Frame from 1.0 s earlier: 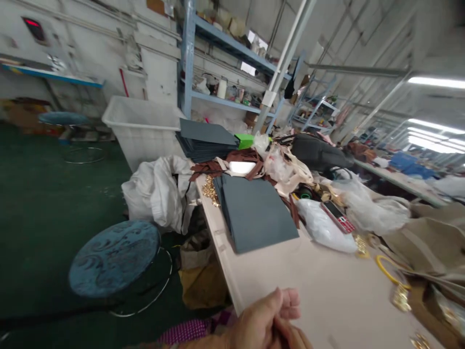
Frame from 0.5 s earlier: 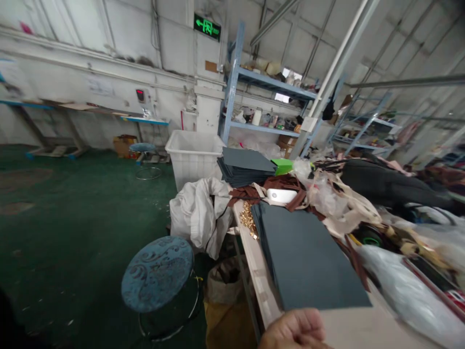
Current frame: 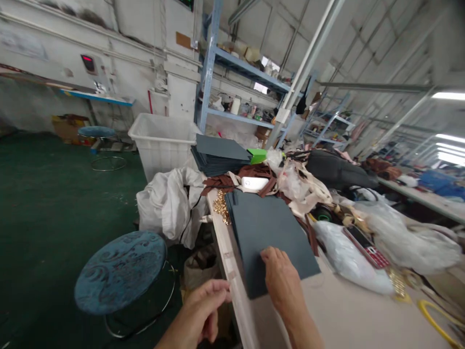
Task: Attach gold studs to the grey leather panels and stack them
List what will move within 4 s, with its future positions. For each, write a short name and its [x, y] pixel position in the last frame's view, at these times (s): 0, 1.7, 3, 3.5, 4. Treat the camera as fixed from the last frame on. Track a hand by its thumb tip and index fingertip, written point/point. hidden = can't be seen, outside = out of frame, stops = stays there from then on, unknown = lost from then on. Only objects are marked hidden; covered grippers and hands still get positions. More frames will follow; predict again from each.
grey leather panel: [272, 236] hidden hidden hidden outside

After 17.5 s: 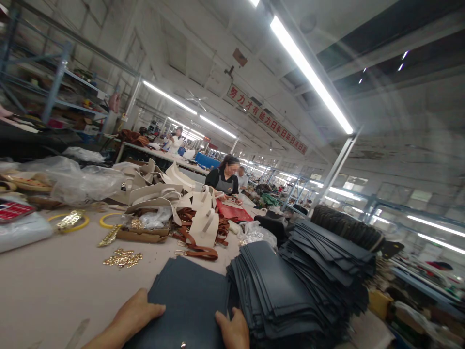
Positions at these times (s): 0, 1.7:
stack of studded grey leather panels: [187, 305] [215, 262]
left hand: [159, 302]/[154, 298] [151, 301]/[161, 273]
right hand: [224, 313]/[230, 308] [224, 294]/[230, 275]

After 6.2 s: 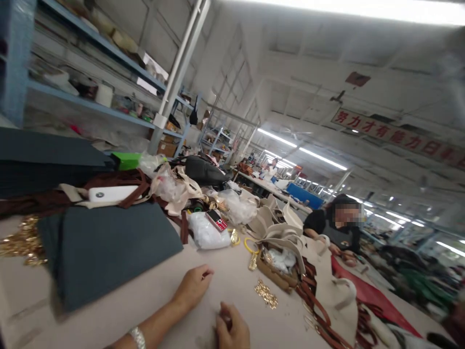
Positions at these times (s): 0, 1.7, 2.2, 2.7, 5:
gold chain: hidden hidden [214, 303] [236, 303] hidden

